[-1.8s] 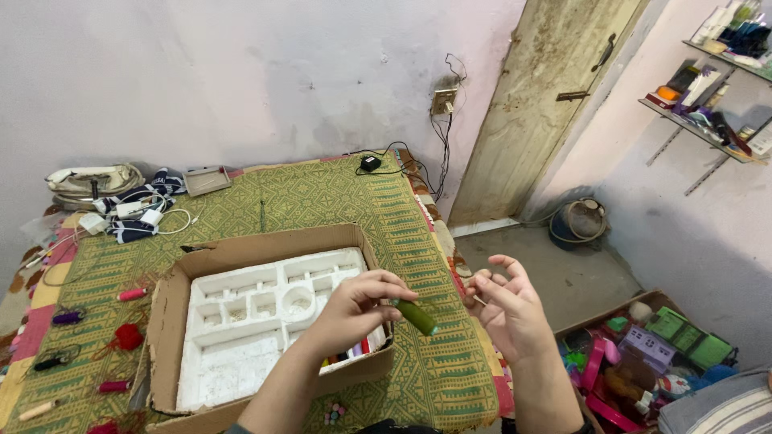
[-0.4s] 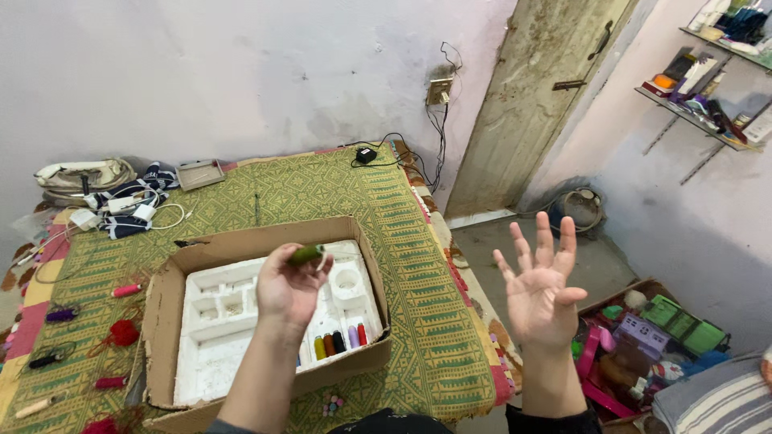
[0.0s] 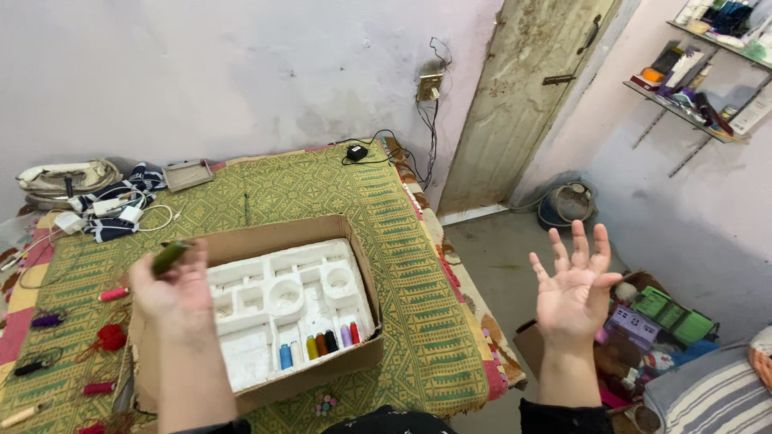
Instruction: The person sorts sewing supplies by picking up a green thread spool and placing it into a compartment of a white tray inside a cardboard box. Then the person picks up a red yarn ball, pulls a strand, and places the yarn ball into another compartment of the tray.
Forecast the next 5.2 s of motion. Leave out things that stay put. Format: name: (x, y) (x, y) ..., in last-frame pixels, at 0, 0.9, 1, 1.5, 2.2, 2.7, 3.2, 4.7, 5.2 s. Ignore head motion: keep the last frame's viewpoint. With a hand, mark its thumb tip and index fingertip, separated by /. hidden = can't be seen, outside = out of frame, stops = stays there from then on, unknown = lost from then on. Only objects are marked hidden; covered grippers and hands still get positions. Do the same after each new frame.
olive green thread spool: (170, 256) (232, 258) (240, 259) (268, 260) (499, 298) hidden hidden hidden (308, 275)
left hand: (153, 258)/(163, 255) (470, 330)/(465, 332) (432, 292)/(427, 299) (288, 242)/(283, 251) (524, 305)/(526, 291) (507, 275)/(507, 265) (480, 282)/(473, 292) (396, 256)/(404, 261) (334, 270)/(339, 264)
right hand: (622, 276)/(599, 224) (703, 267)/(628, 204) (728, 263)/(657, 203) (732, 237)/(662, 188) (707, 224)/(633, 176) (730, 226)/(662, 173) (738, 223)/(668, 183) (469, 270)/(470, 237) (467, 262)/(458, 258)

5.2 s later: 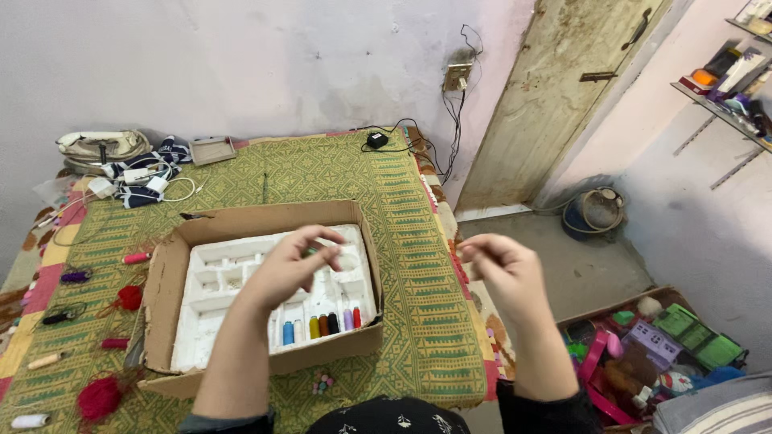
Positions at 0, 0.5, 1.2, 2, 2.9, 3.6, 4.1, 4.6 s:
olive green thread spool: (311, 251) (204, 249) (320, 279) (264, 258) (178, 243) (326, 283) (360, 275) (380, 283)
left hand: (337, 248)/(343, 243) (199, 214)/(203, 212) (338, 261)/(348, 246) (276, 231)/(297, 203) (172, 211)/(170, 204) (329, 263)/(341, 237) (358, 278)/(358, 252) (369, 288)/(382, 259)
right hand: (471, 253)/(463, 248) (562, 267)/(567, 263) (347, 299)/(348, 256) (547, 234)/(547, 237) (550, 285)/(569, 274) (356, 304)/(356, 257) (445, 266)/(443, 257) (467, 260)/(471, 259)

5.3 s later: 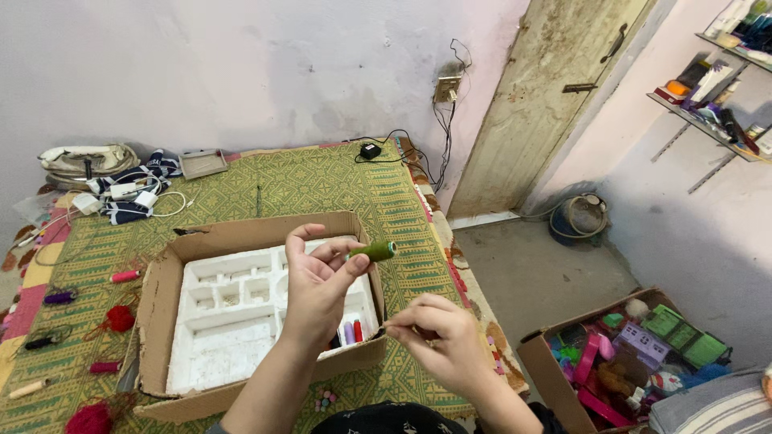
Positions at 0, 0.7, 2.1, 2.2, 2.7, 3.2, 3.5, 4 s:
olive green thread spool: (373, 252) (409, 296) (441, 294) (441, 267) (518, 229) (567, 296) (517, 233) (457, 183)
left hand: (359, 259)/(325, 230) (403, 302)/(365, 247) (439, 302)/(415, 255) (445, 277)/(417, 236) (508, 236)/(468, 195) (559, 310)/(530, 253) (519, 249)/(493, 205) (447, 196)/(401, 157)
right hand: (394, 332)/(394, 327) (443, 244)/(448, 236) (474, 259)/(481, 246) (493, 264)/(501, 253) (506, 317)/(514, 306) (557, 227)/(559, 216) (578, 210)/(588, 200) (482, 290)/(485, 279)

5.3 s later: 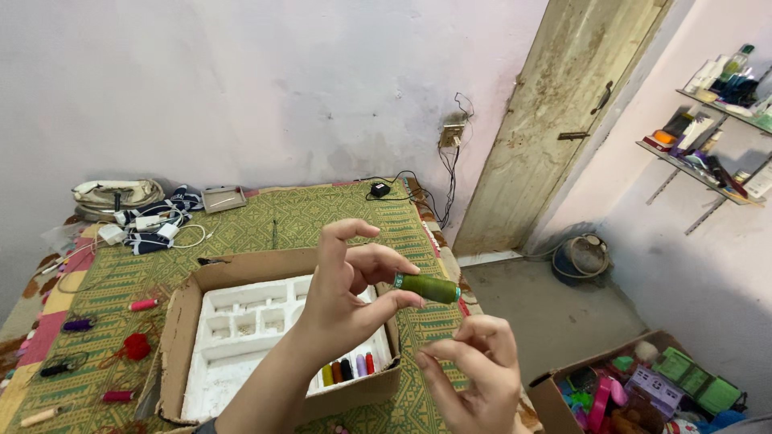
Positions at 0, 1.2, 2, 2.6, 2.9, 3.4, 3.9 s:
olive green thread spool: (427, 288) (442, 301) (460, 325) (431, 278) (431, 283) (452, 326) (440, 298)
left hand: (411, 295)/(376, 237) (424, 308)/(396, 255) (439, 325)/(412, 253) (417, 290)/(375, 238) (418, 291)/(367, 234) (435, 330)/(398, 258) (433, 310)/(394, 250)
right hand: (421, 358)/(430, 347) (472, 298)/(480, 291) (456, 287)/(454, 278) (466, 326)/(465, 322) (436, 345)/(438, 335) (459, 271)/(460, 261) (485, 298)/(488, 291)

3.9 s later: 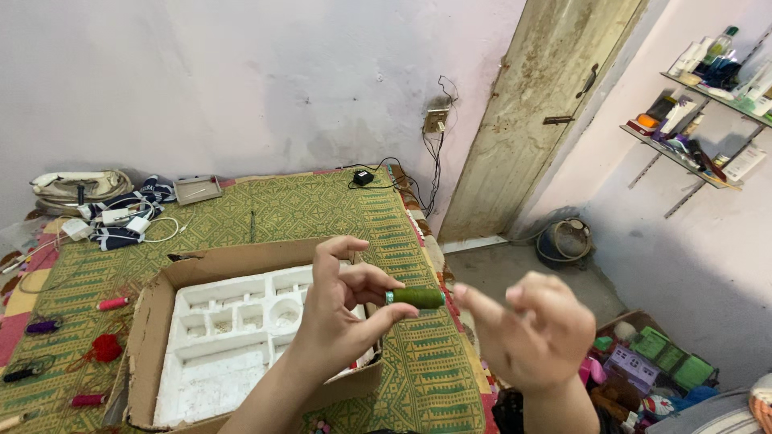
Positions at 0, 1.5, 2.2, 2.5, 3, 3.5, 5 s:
olive green thread spool: (416, 298) (406, 295) (422, 339) (425, 342) (405, 296) (392, 333) (215, 391)
left hand: (409, 309)/(368, 248) (401, 309)/(354, 250) (407, 351)/(368, 269) (415, 353)/(381, 274) (398, 309)/(351, 254) (378, 344)/(333, 257) (199, 401)/(185, 313)
right hand: (462, 298)/(464, 292) (446, 317)/(450, 313) (423, 315)/(423, 302) (456, 277)/(458, 269) (424, 361)/(430, 353) (401, 327)/(396, 312) (244, 308)/(238, 298)

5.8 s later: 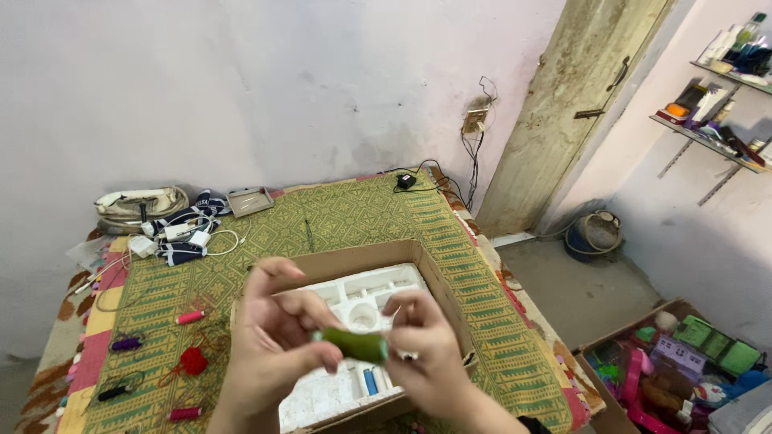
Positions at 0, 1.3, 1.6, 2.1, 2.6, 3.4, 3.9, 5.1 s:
olive green thread spool: (351, 345) (380, 362) (382, 325) (348, 305) (386, 364) (371, 310) (393, 355) (388, 356)
left hand: (337, 348)/(300, 273) (366, 372)/(338, 291) (384, 343)/(348, 290) (336, 317)/(286, 272) (371, 377)/(340, 302) (363, 323)/(320, 275) (385, 365)/(355, 301) (377, 365)/(340, 301)
right hand: (371, 355)/(364, 342) (390, 306)/(388, 298) (415, 289)/(421, 280) (384, 376)/(384, 374) (385, 319)/(381, 311) (391, 373)/(389, 361) (389, 303)/(387, 296) (393, 304)/(390, 297)

